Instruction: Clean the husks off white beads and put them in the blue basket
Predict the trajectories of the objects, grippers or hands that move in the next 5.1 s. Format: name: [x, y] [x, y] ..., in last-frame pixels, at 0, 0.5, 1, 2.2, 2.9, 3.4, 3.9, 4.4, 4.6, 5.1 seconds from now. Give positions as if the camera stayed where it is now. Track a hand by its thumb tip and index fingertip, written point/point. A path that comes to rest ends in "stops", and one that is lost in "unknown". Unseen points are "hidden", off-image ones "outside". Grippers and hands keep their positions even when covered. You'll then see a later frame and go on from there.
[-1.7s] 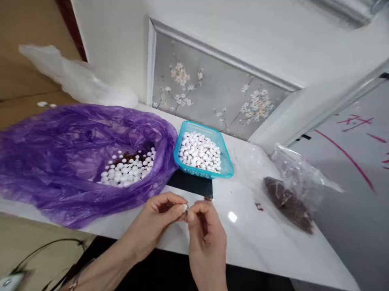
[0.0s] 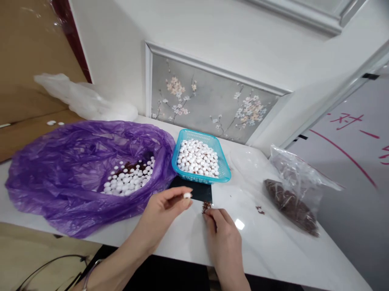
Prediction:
white bead: hidden hidden hidden [187, 213] [187, 214] [187, 214] [184, 209] [183, 211] [183, 206] hidden
left hand: [192, 200]/[192, 191] [180, 172]/[188, 161] [137, 182]/[148, 180] [189, 210]/[191, 214] [188, 211]/[187, 211] [188, 213]/[187, 213] [185, 206]/[187, 206] [188, 213]/[187, 210] [187, 210]/[187, 205] [203, 165]/[203, 146]
right hand: [211, 214]/[204, 215] [206, 216]/[203, 215] [215, 217]/[210, 214] [192, 221]/[195, 218] [191, 219]/[196, 216] [189, 219]/[196, 218] [200, 214]/[204, 208] [221, 210]/[215, 208] [215, 204]/[210, 204] [217, 205]/[213, 208]

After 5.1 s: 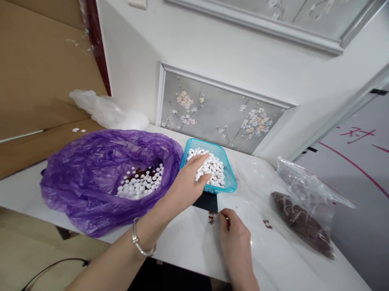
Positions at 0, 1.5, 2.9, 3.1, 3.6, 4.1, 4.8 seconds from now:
white bead: hidden [194, 214] [195, 219] [193, 216] [189, 219] [180, 216] [201, 154]
left hand: [211, 173]/[211, 155] [193, 208]/[195, 220] [198, 219]/[198, 226] [192, 212]/[196, 220] [193, 222]/[193, 219] [180, 218]/[184, 215] [204, 159]/[203, 148]
right hand: [223, 214]/[219, 216] [203, 220]/[200, 230] [199, 220]/[201, 222] [208, 219]/[206, 217] [203, 227]/[199, 228] [200, 227]/[196, 230] [195, 227]/[189, 230]

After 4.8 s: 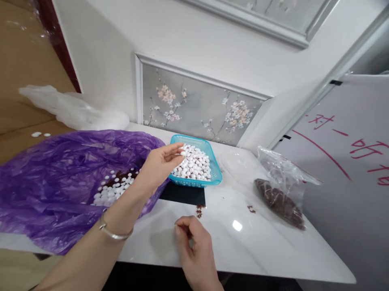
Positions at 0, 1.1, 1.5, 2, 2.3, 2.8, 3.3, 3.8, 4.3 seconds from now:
left hand: [186, 157]/[185, 145] [161, 192]/[178, 179] [158, 196]/[178, 179] [159, 196]/[179, 180] [164, 191]/[180, 183] [163, 181]/[170, 173] [110, 225]/[141, 211] [111, 221]/[135, 214] [132, 199]/[143, 195]
right hand: [181, 227]/[175, 232] [183, 155]/[182, 151] [191, 155]/[184, 152] [178, 156]/[177, 151] [181, 155]/[178, 151] [227, 202]/[220, 200] [194, 232]/[190, 228] [163, 217]/[144, 203] [162, 220]/[148, 201]

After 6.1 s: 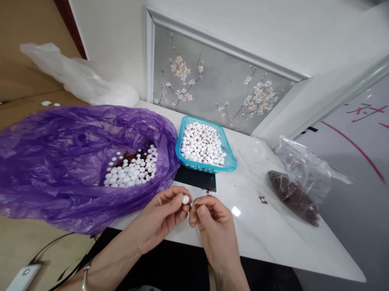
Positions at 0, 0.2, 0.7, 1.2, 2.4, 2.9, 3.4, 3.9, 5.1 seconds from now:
left hand: [185, 197]/[188, 198] [184, 198]/[187, 199] [185, 197]/[186, 200] [184, 199]/[186, 190] [182, 192]/[188, 196] [183, 193]/[186, 201] [186, 197]/[187, 202] [189, 201]/[189, 202] [172, 156]/[177, 148]
right hand: [198, 204]/[196, 207] [199, 203]/[195, 207] [200, 208]/[197, 206] [199, 206]/[198, 215] [193, 202]/[192, 203] [191, 203]/[189, 210] [192, 202]/[189, 210] [191, 202]/[196, 201] [218, 206]/[214, 207]

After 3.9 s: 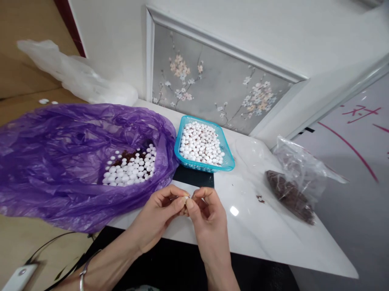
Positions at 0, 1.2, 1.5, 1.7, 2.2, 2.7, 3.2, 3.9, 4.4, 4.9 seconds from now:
white bead: hidden hidden hidden hidden [189, 200] [182, 196] [185, 197] [187, 198] stops
left hand: [187, 200]/[187, 201] [170, 155]/[176, 147] [147, 165]/[157, 163] [149, 163]/[158, 163] [189, 200]/[192, 197] [182, 192]/[186, 194] [185, 197]/[188, 193] [186, 199]/[188, 199] [188, 202]/[190, 201] [189, 202]/[188, 198]
right hand: [189, 201]/[194, 200] [216, 205]/[212, 206] [219, 202]/[214, 200] [216, 198]/[211, 198] [216, 198]/[212, 201] [214, 200]/[212, 195] [200, 209]/[196, 208] [195, 205]/[193, 213] stops

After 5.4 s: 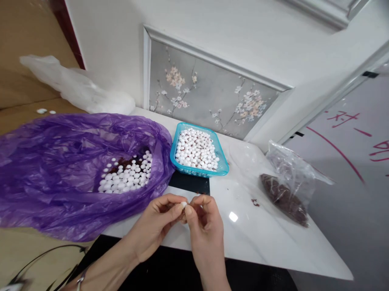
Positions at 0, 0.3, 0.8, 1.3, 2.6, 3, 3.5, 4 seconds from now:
white bead: [184, 205] [183, 199] [195, 154] hidden hidden hidden hidden hidden
left hand: [186, 206]/[186, 205] [184, 204]/[185, 197] [199, 162]/[200, 150] [140, 158]/[149, 156] [182, 196]/[186, 205] [183, 199]/[188, 199] [185, 202]/[187, 199] [185, 202]/[186, 204]
right hand: [189, 205]/[192, 209] [221, 196]/[217, 196] [209, 199]/[204, 202] [212, 200]/[208, 202] [194, 209]/[193, 212] [190, 212]/[191, 213] [190, 211]/[189, 214] [188, 210]/[187, 215]

